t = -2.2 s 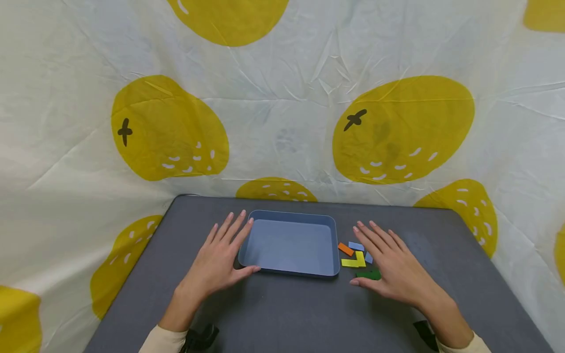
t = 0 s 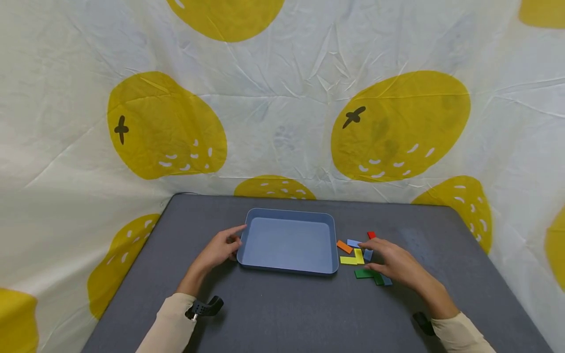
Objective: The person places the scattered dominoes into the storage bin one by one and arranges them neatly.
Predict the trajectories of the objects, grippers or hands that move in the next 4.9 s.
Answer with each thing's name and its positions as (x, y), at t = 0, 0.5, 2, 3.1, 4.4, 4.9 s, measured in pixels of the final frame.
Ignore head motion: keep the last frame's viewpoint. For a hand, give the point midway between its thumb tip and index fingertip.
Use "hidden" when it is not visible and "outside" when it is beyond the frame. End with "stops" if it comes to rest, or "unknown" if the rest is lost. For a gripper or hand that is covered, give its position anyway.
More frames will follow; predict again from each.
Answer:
yellow domino: (359, 256) (359, 256) (359, 256) (361, 254) (349, 241) (332, 233)
right hand: (369, 259) (368, 259) (366, 259) (367, 258) (356, 244) (338, 237)

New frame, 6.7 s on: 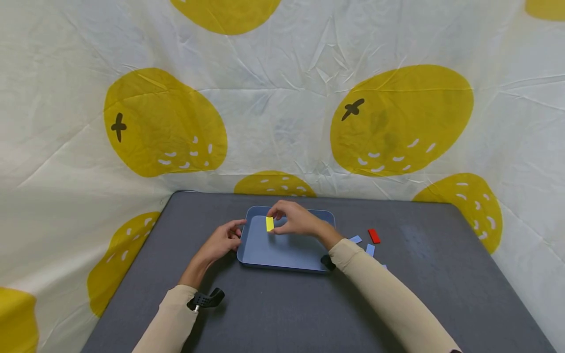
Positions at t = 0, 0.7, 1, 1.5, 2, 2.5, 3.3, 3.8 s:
yellow domino: (269, 225) (259, 232) (258, 236) stops
right hand: (274, 227) (264, 234) (262, 238) (262, 235) (271, 231) (296, 228) (327, 234) (338, 240)

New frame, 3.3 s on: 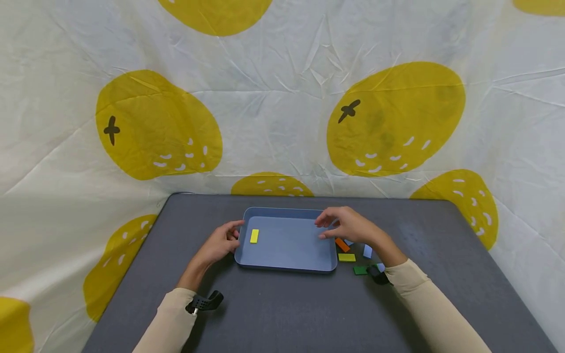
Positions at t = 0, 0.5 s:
right hand: (324, 232) (335, 237)

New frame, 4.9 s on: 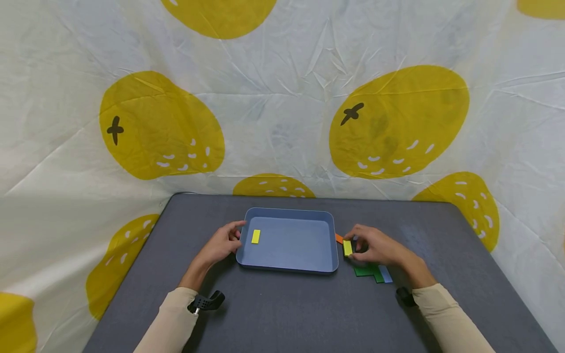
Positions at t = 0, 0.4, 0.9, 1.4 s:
yellow domino: (348, 248) (342, 238) (329, 234) (310, 231)
right hand: (353, 250) (347, 241) (335, 236) (316, 234)

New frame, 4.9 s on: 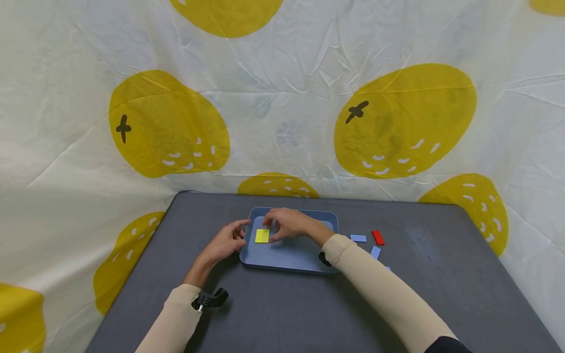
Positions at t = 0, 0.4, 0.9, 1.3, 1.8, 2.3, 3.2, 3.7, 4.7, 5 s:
right hand: (271, 235) (285, 237) (310, 237) (330, 236) (352, 237) (368, 245) (383, 252) stops

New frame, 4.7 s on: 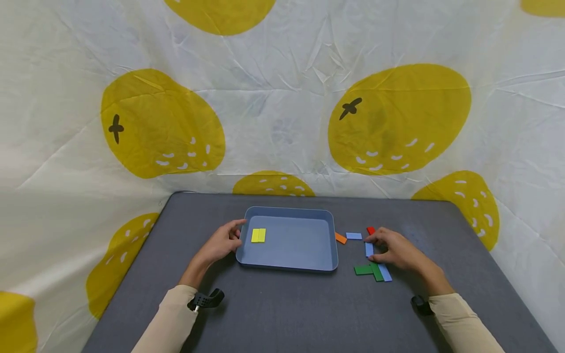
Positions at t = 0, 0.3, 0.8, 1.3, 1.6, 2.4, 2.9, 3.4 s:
light blue domino: (369, 249) (370, 249) (366, 244) (361, 240) (356, 237) (337, 229) (318, 221) (303, 221)
right hand: (375, 251) (375, 251) (371, 246) (366, 243) (361, 240) (341, 231) (322, 225) (308, 223)

